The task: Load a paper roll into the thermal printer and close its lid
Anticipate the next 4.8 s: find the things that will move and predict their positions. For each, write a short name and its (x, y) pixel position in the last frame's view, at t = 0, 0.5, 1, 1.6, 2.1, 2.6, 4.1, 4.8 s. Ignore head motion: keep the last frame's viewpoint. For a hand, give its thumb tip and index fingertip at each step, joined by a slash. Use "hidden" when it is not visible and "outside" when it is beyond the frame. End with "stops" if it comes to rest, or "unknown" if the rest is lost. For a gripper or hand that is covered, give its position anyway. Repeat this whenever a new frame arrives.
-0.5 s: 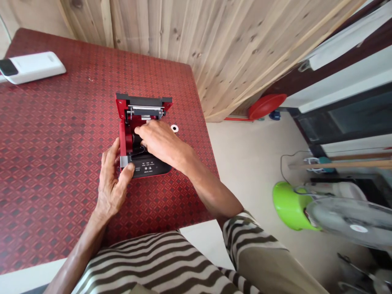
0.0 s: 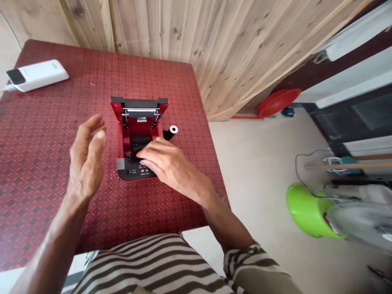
dark paper roll with narrow blue tail: (141, 144) (142, 153) hidden hidden hidden (143, 143) (157, 143) (171, 163)
left hand: (102, 135)/(101, 117) (121, 113)/(118, 102) (131, 144)/(126, 131) (122, 161)/(118, 141) stops
right hand: (140, 161)/(138, 163) (150, 167)/(147, 167) (156, 163)/(148, 165) (163, 175)/(159, 169) (173, 171)/(180, 154) (181, 162)/(184, 151) (155, 150)/(150, 137) (173, 170)/(170, 154)

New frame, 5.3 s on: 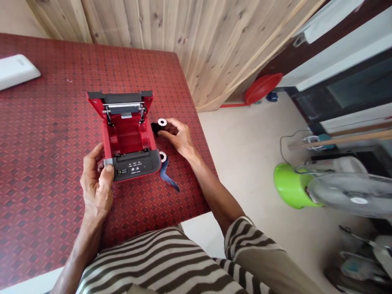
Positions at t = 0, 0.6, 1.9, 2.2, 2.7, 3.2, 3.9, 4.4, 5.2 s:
dark paper roll with wide black tail: (160, 125) (125, 146) (126, 142) (131, 143) hidden hidden hidden (130, 141) (134, 140)
left hand: (110, 163)/(105, 144) (110, 164)/(106, 145) (66, 98)/(77, 94) (103, 103)/(100, 97) (118, 148)/(110, 128) (106, 155)/(108, 139) (111, 160)/(108, 143) stops
right hand: (156, 132)/(158, 125) (135, 149)/(128, 146) (144, 167)/(135, 169) (148, 166)/(142, 171) (151, 164)/(143, 168) (161, 169)/(156, 164) (167, 170)/(166, 157) (152, 147)/(143, 145) (135, 144)/(129, 137)

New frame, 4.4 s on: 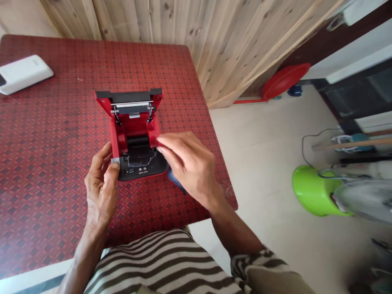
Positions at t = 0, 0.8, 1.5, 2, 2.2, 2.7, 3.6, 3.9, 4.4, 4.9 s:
red and black thermal printer: (135, 136) (137, 136) (135, 135) (135, 137) (135, 136) (137, 136) (137, 142) (137, 144) stops
dark paper roll with narrow blue tail: (173, 176) (173, 176) (173, 176) (174, 157) (163, 147) (133, 143) (136, 143) hidden hidden hidden
dark paper roll with wide black tail: (138, 142) (142, 141) (169, 127) stops
right hand: (160, 148)/(150, 146) (143, 145)/(137, 138) (176, 137)/(173, 126) (173, 162)/(171, 155) (165, 156)/(154, 142) (136, 136)/(134, 142) (146, 159)/(139, 168) (144, 163)/(141, 169) (143, 166)/(140, 166) (167, 175)/(171, 157)

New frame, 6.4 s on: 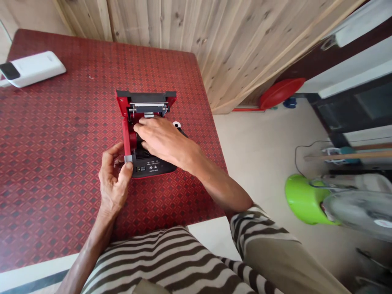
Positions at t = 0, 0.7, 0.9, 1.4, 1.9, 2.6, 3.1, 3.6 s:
dark paper roll with narrow blue tail: (140, 140) (180, 160) stops
dark paper roll with wide black tail: (176, 126) (176, 126) (176, 126) (176, 127) (205, 121) (143, 140) (142, 140) (148, 140)
left hand: (131, 160)/(125, 145) (128, 160)/(123, 142) (127, 161)/(123, 142) (128, 160)/(122, 142) (129, 159)/(125, 143) (130, 161)/(125, 144) (130, 162)/(125, 143) (106, 135)/(110, 123)
right hand: (142, 137)/(137, 139) (179, 164)/(176, 155) (179, 165)/(178, 151) (173, 133)/(167, 123) (197, 138)/(193, 109) (154, 144)/(145, 142) (150, 137)/(143, 143) (150, 177)/(149, 158)

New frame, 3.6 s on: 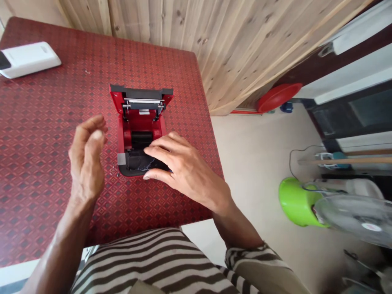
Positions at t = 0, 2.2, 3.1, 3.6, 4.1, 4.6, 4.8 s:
red and black thermal printer: (142, 132) (144, 142) (142, 133) (144, 131) (141, 132) stops
dark paper roll with wide black tail: (141, 138) hidden (137, 137) (137, 137) (188, 131) (175, 124) (174, 123)
left hand: (98, 131)/(103, 119) (122, 156)/(118, 135) (125, 159)/(118, 136) (126, 160)/(118, 137) (125, 159)/(116, 135) stops
right hand: (143, 176)/(143, 157) (174, 202)/(174, 180) (140, 135)/(136, 136) (142, 140)/(137, 137) (185, 130)/(180, 128) (169, 127)/(170, 121) (171, 132)/(172, 118)

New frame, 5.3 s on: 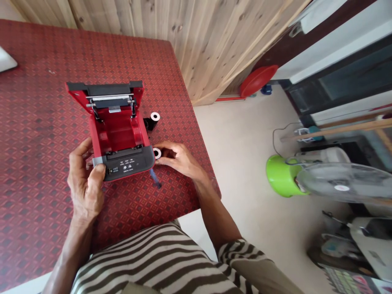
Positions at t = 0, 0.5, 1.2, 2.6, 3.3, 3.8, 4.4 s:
red and black thermal printer: (117, 132) (119, 133) (121, 132) (117, 132) (117, 132) (117, 132) (121, 142)
dark paper roll with narrow blue tail: (156, 155) (118, 136) (118, 140) (120, 136) (120, 138) (121, 139) hidden
left hand: (103, 163)/(91, 139) (102, 165)/(94, 141) (104, 165)/(94, 139) (117, 164)/(122, 152) (121, 170)/(124, 160) (73, 108)/(48, 83) (104, 144)/(95, 126)
right hand: (154, 163)/(151, 152) (121, 136)/(110, 136) (117, 133)/(117, 140) (123, 151)/(116, 153) (134, 169)/(128, 166) (126, 178)/(120, 169) (127, 180)/(123, 167)

